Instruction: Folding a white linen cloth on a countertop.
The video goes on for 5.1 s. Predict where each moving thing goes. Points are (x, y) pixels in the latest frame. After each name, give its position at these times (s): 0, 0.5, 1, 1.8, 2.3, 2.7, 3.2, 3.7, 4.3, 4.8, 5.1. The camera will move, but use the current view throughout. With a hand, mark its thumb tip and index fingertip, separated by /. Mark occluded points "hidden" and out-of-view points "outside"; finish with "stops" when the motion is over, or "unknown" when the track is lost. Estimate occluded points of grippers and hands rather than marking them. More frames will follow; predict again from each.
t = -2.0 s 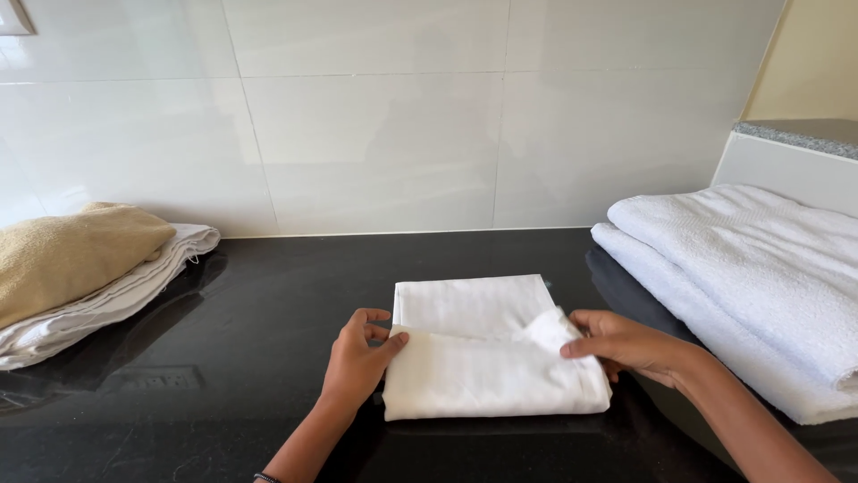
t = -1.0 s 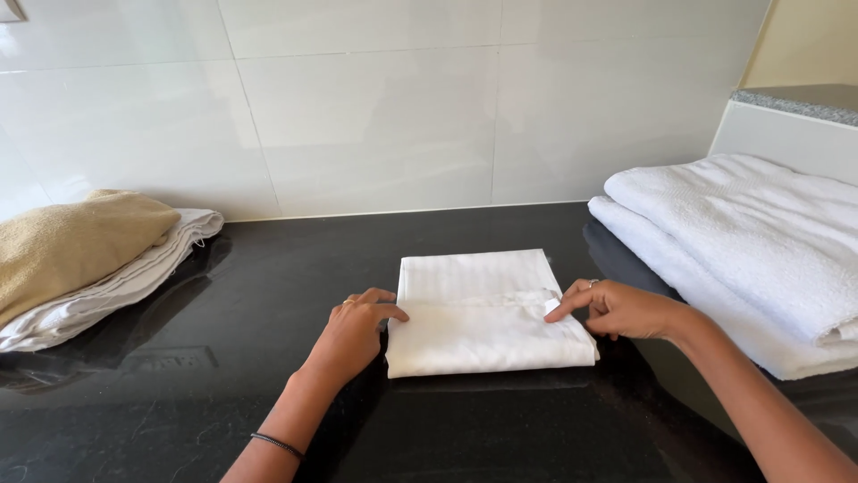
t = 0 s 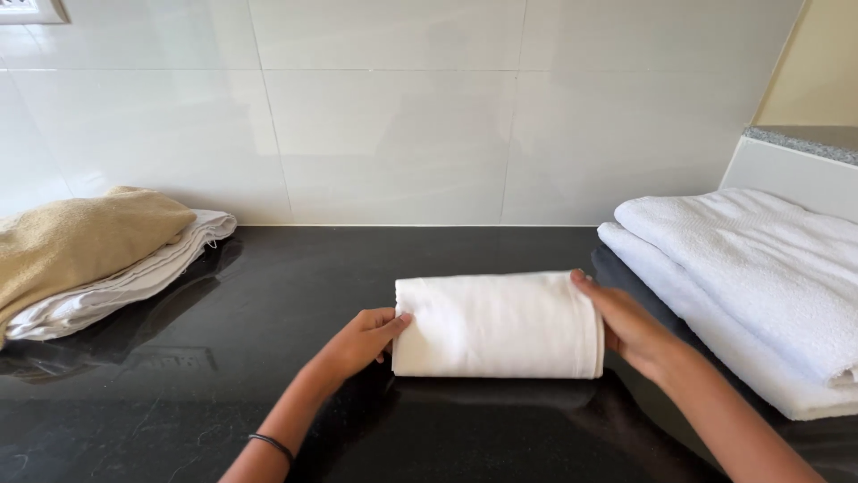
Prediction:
white linen cloth: (496, 325) (493, 332) (483, 323) (492, 341) (485, 335) (499, 341) (503, 341) (497, 312) (490, 323) (490, 325) (485, 318)
left hand: (411, 316)/(409, 337) (420, 326)/(392, 288) (456, 361)/(427, 323) (471, 351)/(469, 370) (438, 352)/(449, 325) (439, 349)/(436, 316) (437, 342)/(430, 305) (449, 358)/(434, 324) (464, 363)/(445, 332) (422, 352)/(450, 327) (411, 342)/(440, 320)
right hand: (572, 277)/(562, 306) (556, 305)/(561, 275) (530, 354)/(530, 333) (526, 318)/(526, 294) (474, 426)/(447, 357) (545, 367)/(532, 384) (528, 375)/(519, 365) (547, 340)/(532, 334) (525, 354)/(518, 337) (526, 353)/(528, 344) (550, 341)/(516, 317)

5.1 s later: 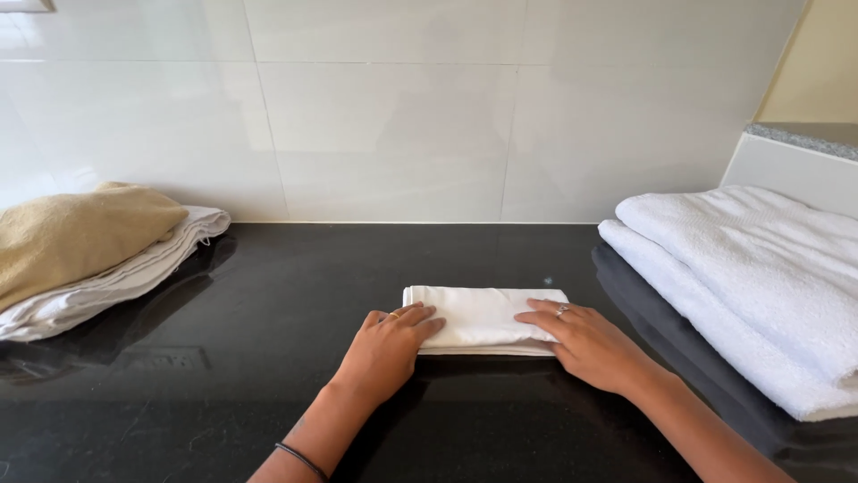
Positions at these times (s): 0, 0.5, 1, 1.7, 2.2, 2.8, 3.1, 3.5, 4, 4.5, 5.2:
white linen cloth: (487, 319) (489, 318) (487, 313) (486, 321) (490, 321) (503, 330) (498, 330) (496, 329) (492, 326) (494, 324) (485, 326)
left hand: (409, 343)/(440, 320) (414, 348)/(442, 320) (461, 373)/(462, 332) (449, 362)/(453, 343) (449, 344)/(434, 327) (491, 399)/(483, 360) (491, 400)/(479, 360) (488, 378)/(478, 349) (468, 368)/(463, 343) (460, 370)/(449, 335) (420, 354)/(436, 318)
right hand: (554, 344)/(519, 318) (571, 336)/(547, 281) (490, 369)/(477, 327) (511, 352)/(514, 338) (506, 359)/(496, 325) (549, 332)/(542, 305) (529, 345)/(534, 347) (518, 366)/(514, 353) (491, 404)/(491, 365) (496, 386)/(495, 378) (501, 385)/(503, 378)

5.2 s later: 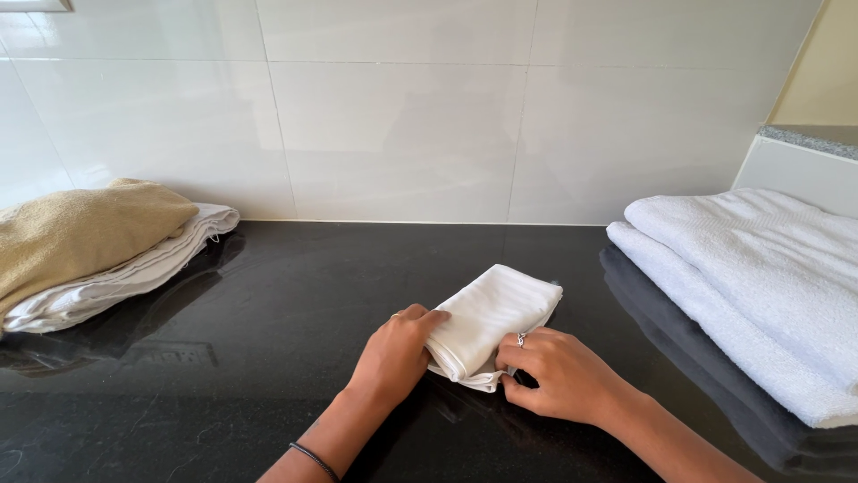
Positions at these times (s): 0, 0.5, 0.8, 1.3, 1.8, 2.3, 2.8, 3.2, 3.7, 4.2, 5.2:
white linen cloth: (491, 323) (496, 327) (500, 330) (503, 331) (502, 329) (487, 327) (491, 326) (494, 327) (484, 323) (485, 308) (489, 305)
left hand: (426, 351)/(442, 315) (441, 366)/(448, 320) (443, 358)/(461, 325) (466, 381)/(471, 328) (446, 361)/(456, 323) (421, 354)/(434, 321) (420, 347)/(437, 324) (460, 381)/(476, 359) (480, 392)/(481, 356) (398, 336)/(413, 308) (434, 348)/(425, 330)
right hand: (507, 382)/(509, 375) (486, 395)/(483, 359) (525, 358)/(524, 337) (510, 376)/(510, 346) (482, 421)/(506, 378) (481, 404)/(480, 386) (495, 389)/(492, 382) (489, 398)/(497, 381) (525, 354)/(496, 339) (542, 340)/(534, 331) (565, 333)/(556, 324)

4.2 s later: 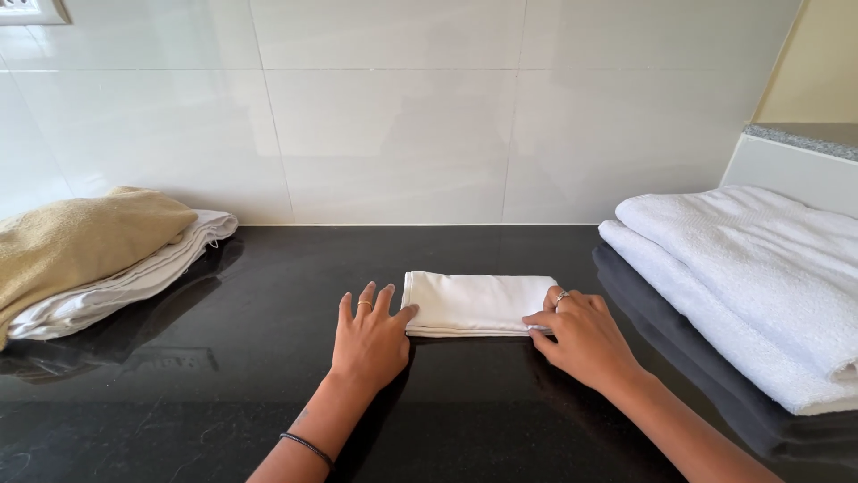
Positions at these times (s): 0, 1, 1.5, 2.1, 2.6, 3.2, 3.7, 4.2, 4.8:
white linen cloth: (481, 305) (485, 301) (486, 300) (486, 317) (492, 324) (481, 322) (483, 320) (493, 313) (574, 394)
left hand: (398, 333)/(412, 306) (433, 343)/(423, 327) (430, 341)/(429, 307) (435, 331)/(415, 339) (430, 346)/(432, 324) (483, 381)/(471, 345) (487, 392)/(496, 354) (447, 366)/(469, 333) (455, 356)/(474, 349)
right hand: (537, 334)/(529, 325) (559, 327)/(550, 319) (547, 330)/(543, 318) (539, 319)/(542, 325) (545, 325)/(537, 320) (555, 307)/(548, 324) (535, 324)/(531, 333) (509, 376)/(487, 339) (587, 448)/(565, 400)

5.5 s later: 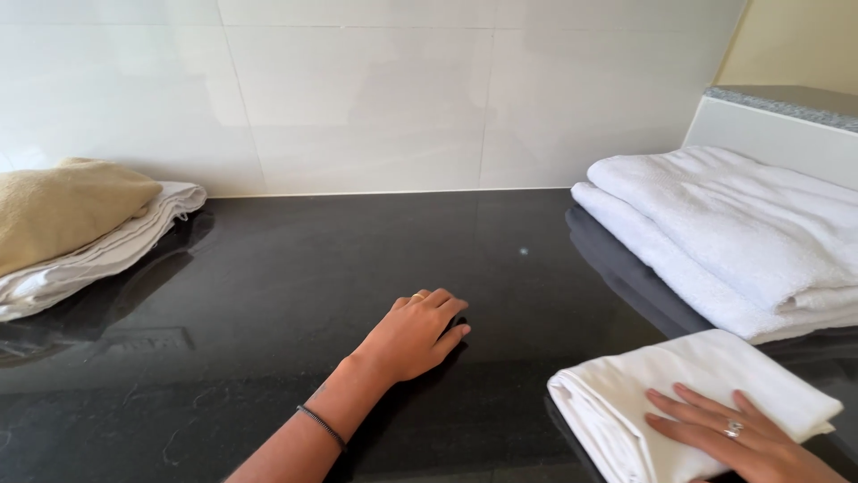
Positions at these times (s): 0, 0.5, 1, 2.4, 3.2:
white linen cloth: (686, 407) (711, 426) (793, 407) (783, 380) (827, 399)
right hand: (689, 481)/(655, 415) outside/(696, 430) (794, 449)/(767, 409) (772, 413)/(759, 387) (799, 425)/(811, 383)

